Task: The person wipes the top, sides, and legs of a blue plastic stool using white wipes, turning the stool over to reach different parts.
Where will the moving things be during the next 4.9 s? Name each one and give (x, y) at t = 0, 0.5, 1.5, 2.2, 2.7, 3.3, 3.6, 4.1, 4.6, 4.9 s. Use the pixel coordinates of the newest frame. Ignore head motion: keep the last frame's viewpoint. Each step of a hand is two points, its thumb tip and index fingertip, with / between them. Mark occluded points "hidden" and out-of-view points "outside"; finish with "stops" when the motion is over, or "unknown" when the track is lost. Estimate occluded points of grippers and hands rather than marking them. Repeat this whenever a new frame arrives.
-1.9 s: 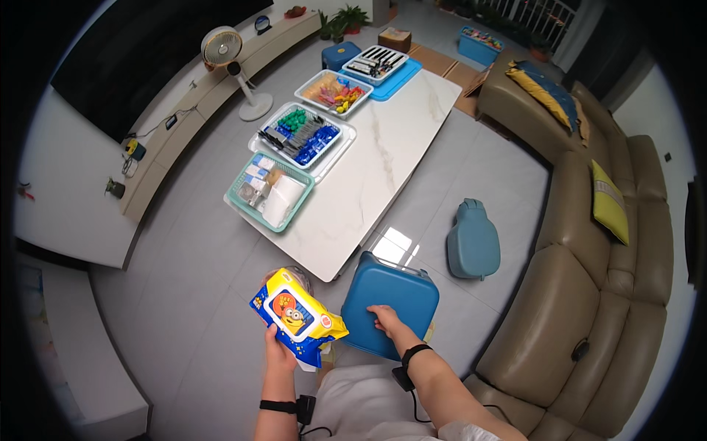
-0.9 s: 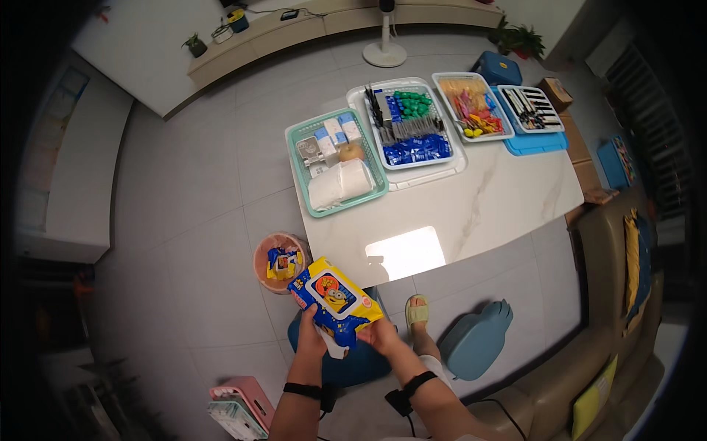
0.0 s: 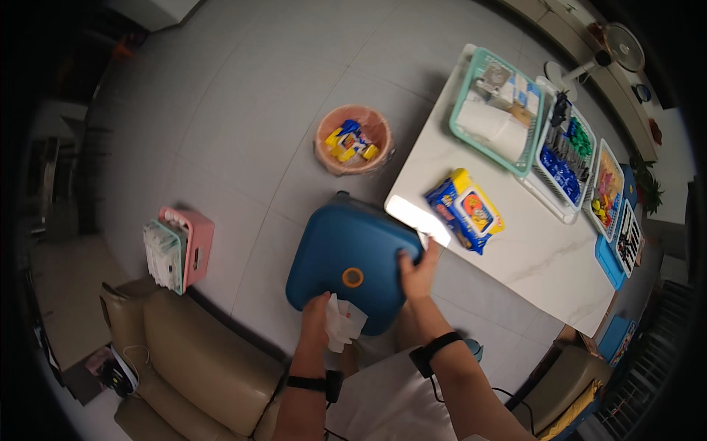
blue plastic stool: (353, 268) (355, 270) (358, 266) (344, 327) stops
yellow and blue wipes pack: (466, 211) (458, 180) (445, 163) stops
white wipe (spread out): hidden hidden hidden (329, 366) (354, 350) (349, 373) (356, 354) (334, 344) (313, 324) (316, 259)
white wipe (folded): (344, 322) (331, 346) (310, 327) (317, 369) (336, 372) (320, 379) (317, 366) (312, 340) stops
left hand: (326, 293)/(335, 296) (312, 323)/(323, 325) (297, 330)/(297, 321) (309, 375)/(306, 362) (333, 376)/(320, 362) (311, 382)/(314, 367) (311, 370)/(311, 357) (309, 344)/(298, 330) (319, 341)/(298, 334) (323, 340)/(295, 334)
right hand: (404, 251)/(429, 235) (463, 198)/(491, 198) (433, 244)/(425, 225) (371, 343)/(371, 334) (356, 353)/(349, 346) (345, 378)/(334, 359) (357, 354)/(344, 344) (347, 355)/(334, 340) (327, 343)/(314, 326) (318, 276)/(310, 252)

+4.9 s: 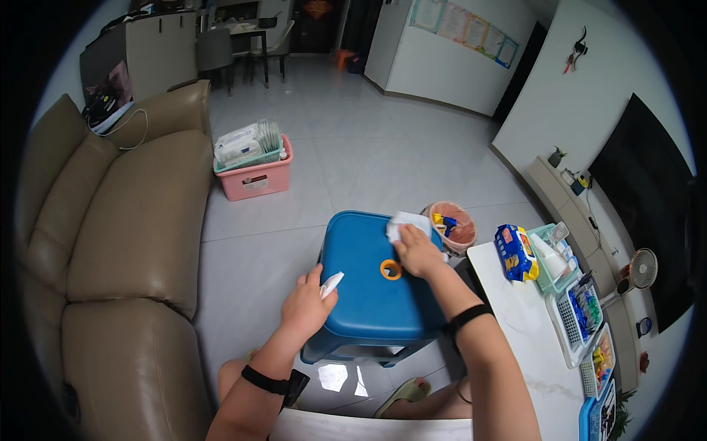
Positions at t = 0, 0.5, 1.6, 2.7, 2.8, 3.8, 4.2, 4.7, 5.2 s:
white wipe (spread out): (409, 229) (399, 226) (358, 228) (366, 244) (376, 249) (332, 257) (335, 317) (348, 322) (364, 330)
white wipe (folded): (331, 284) (345, 286) (338, 287) (306, 265) (298, 269) (285, 260) (314, 270) (314, 273) (327, 280)
left hand: (338, 290)/(313, 263) (357, 303)/(327, 261) (355, 302)/(318, 259) (294, 253)/(294, 249) (290, 252)/(291, 249) (273, 246)/(277, 246) (306, 257)/(307, 257) (305, 260)/(305, 258) (321, 268)/(319, 264)
right hand: (397, 241)/(403, 226) (395, 233)/(397, 227) (351, 247)/(349, 226) (361, 279)/(363, 265) (369, 288)/(373, 279) (333, 282)/(329, 270) (340, 353)/(332, 325) (344, 357)/(342, 333) (357, 359)/(361, 334)

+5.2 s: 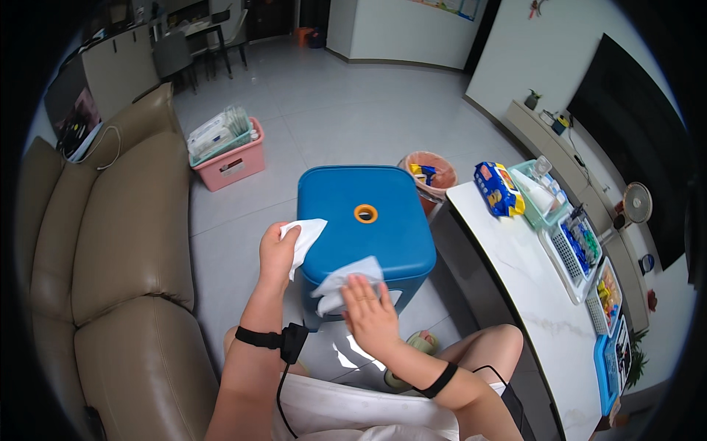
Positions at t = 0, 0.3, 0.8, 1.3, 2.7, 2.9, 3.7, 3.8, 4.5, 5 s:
blue plastic stool: (365, 237) (364, 236) (333, 231) (333, 237) (327, 238) stops
white wipe (spread out): (349, 282) (406, 286) (385, 261) (373, 237) (352, 209) (343, 210) (319, 237) (337, 234) (328, 237) (339, 218)
white wipe (folded): (305, 238) (316, 232) (282, 222) (306, 230) (294, 220) (294, 221) (294, 221) (300, 217) (290, 219) (299, 219)
left hand: (297, 227)/(295, 224) (327, 240)/(293, 217) (300, 230)/(278, 208) (310, 233)/(306, 221) (299, 223)/(292, 225) (300, 222)/(293, 225) (301, 222)/(294, 227) (304, 219)/(298, 227) (296, 219)/(293, 227) (303, 221)/(298, 229)
right hand: (347, 313)/(347, 286) (396, 300)/(411, 273) (402, 256)/(408, 243) (383, 220)/(383, 217) (333, 229)/(334, 221) (335, 228)/(332, 217) (314, 228)/(308, 206) (330, 227)/(312, 214) (330, 231)/(312, 208) (340, 224)/(323, 213)

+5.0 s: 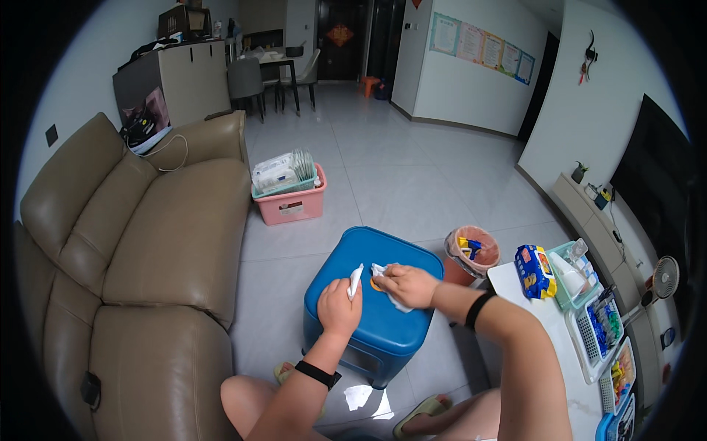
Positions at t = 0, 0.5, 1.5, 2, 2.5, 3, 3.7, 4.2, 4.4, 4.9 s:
blue plastic stool: (372, 301) (375, 301) (375, 301) (387, 303) (385, 301) (374, 299) (383, 311) (359, 313) (360, 304) (369, 299)
white wipe (spread out): (389, 284) (397, 297) (450, 328) (461, 327) (447, 317) (404, 331) (424, 299) (421, 304) (414, 287) (332, 289)
white wipe (folded): (355, 280) (358, 279) (353, 277) (395, 289) (389, 277) (377, 277) (384, 286) (361, 281) (299, 274) (285, 337)
left hand: (358, 283)/(352, 289) (360, 285)/(353, 291) (357, 280)/(349, 288) (396, 294)/(386, 294) (387, 283)/(378, 278) (378, 284)/(365, 283) (386, 290)/(377, 291) (365, 284)/(360, 281) (305, 278)/(303, 281) (285, 315)/(291, 320)
right hand: (389, 290)/(375, 277) (396, 298)/(404, 275) (456, 315)/(447, 315) (450, 320)/(455, 304) (436, 308)/(437, 307) (400, 326)/(410, 314) (431, 300)/(424, 298) (420, 294)/(417, 288) (411, 273)/(408, 270) (326, 284)/(331, 282)

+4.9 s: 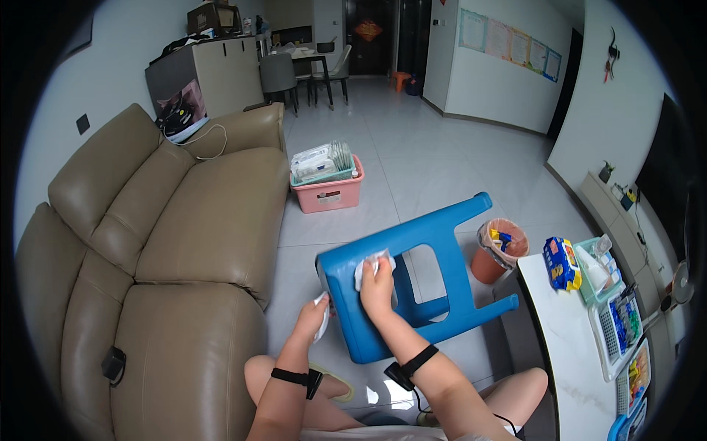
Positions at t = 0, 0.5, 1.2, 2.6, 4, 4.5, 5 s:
blue plastic stool: (407, 280) (395, 307) (395, 317) (398, 316) (403, 313) (406, 316) (408, 315)
white wipe (spread out): (373, 268) (355, 295) (354, 315) (424, 251) (447, 256) (438, 240) (455, 251)
white wipe (folded): (323, 316) (320, 334) (326, 348) (327, 329) (342, 309) stops
left hand: (324, 294)/(329, 300) (315, 304)/(320, 315) (319, 329)/(323, 335) (332, 322)/(323, 327) (346, 309)/(338, 304) stops
right hand: (368, 263)/(373, 261) (349, 292)/(353, 291) (349, 314)/(355, 313) (398, 261)/(402, 257) (430, 248)/(441, 254) (445, 251)/(441, 249) (454, 249)/(446, 247)

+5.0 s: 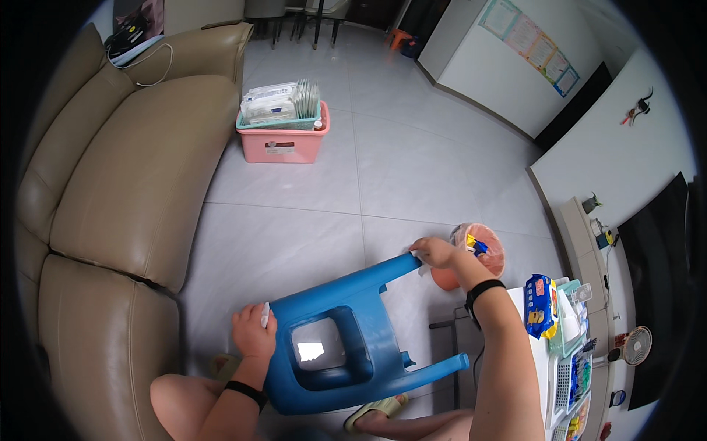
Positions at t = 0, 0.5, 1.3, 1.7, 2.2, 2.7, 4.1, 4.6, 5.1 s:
blue plastic stool: (349, 337) (340, 344) (346, 343) (337, 348) (336, 351) (341, 357) (354, 357) stops
white wipe (spread out): (420, 258) (416, 259) (428, 250) (381, 277) (398, 287) (381, 305) (296, 319) (384, 301) (392, 302)
white wipe (folded): (265, 315) (262, 318) (263, 313) (265, 315) (272, 313) (279, 310) (267, 354) stops
left hand: (269, 315)/(264, 306) (265, 318)/(259, 310) (268, 314)/(261, 306) (268, 318)/(260, 308) (275, 317)/(266, 308) (283, 314)/(273, 306) (267, 354)/(263, 353) (270, 348)/(266, 348) (266, 346)/(262, 345)
right hand: (420, 257)/(409, 250) (413, 252)/(414, 255) (420, 274)/(418, 259) (333, 288)/(328, 283) (355, 275)/(365, 278) (372, 284)/(377, 285) (272, 344)/(272, 319) (344, 316)/(363, 295) (374, 320)/(390, 304)

